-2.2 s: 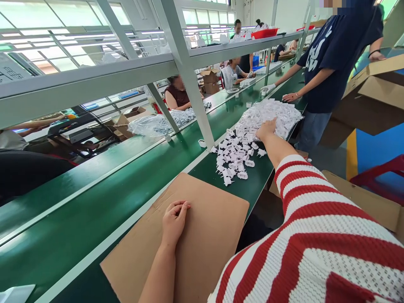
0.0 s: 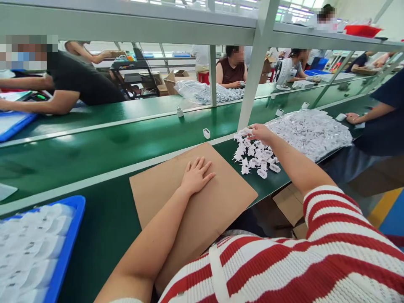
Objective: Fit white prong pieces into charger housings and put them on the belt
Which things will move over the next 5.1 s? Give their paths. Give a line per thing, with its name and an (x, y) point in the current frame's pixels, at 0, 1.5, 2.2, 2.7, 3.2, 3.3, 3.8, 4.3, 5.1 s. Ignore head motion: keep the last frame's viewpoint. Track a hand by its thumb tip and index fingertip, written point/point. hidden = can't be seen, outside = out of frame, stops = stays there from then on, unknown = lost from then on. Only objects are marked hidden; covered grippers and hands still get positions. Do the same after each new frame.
white charger housing: (206, 133) (206, 171) (199, 178) (195, 179) (197, 164) (185, 154) (158, 146) (149, 139) (149, 139)
white prong piece: (247, 132) (216, 152) (179, 178) (181, 180) (193, 160) (184, 150) (157, 142) (146, 134) (146, 134)
white prong piece: hidden hidden hidden hidden (222, 157) (232, 157) (233, 156) (213, 163) (205, 167)
left hand: (213, 173)/(210, 162) (212, 173)/(208, 168) (211, 175)/(208, 175) (210, 176)/(207, 175) (203, 165)/(199, 162) (190, 156)/(186, 153) (165, 148)/(147, 143) (203, 180)/(199, 182) (206, 170)/(203, 169)
right hand: (246, 131)/(244, 133) (213, 161)/(208, 157) (213, 168)/(204, 168) (214, 168)/(207, 171) (221, 156)/(214, 149) (234, 155)/(227, 151) (239, 155)/(233, 155) (214, 164)/(209, 163) (203, 170)/(202, 165)

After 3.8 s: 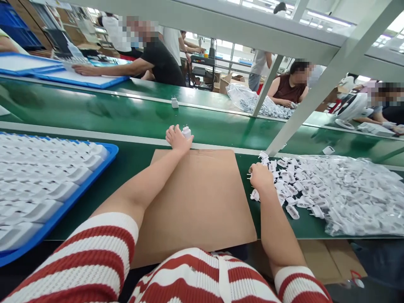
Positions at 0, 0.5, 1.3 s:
white charger housing: (186, 134) (175, 125) (175, 125)
white prong piece: (186, 130) (174, 120) (174, 120)
white prong piece: (250, 174) (227, 171) (217, 171)
left hand: (192, 137)/(181, 127) (210, 182)/(205, 183) (217, 175)/(215, 173)
right hand: (256, 176)/(251, 173) (227, 173)/(223, 169) (214, 173)/(216, 168)

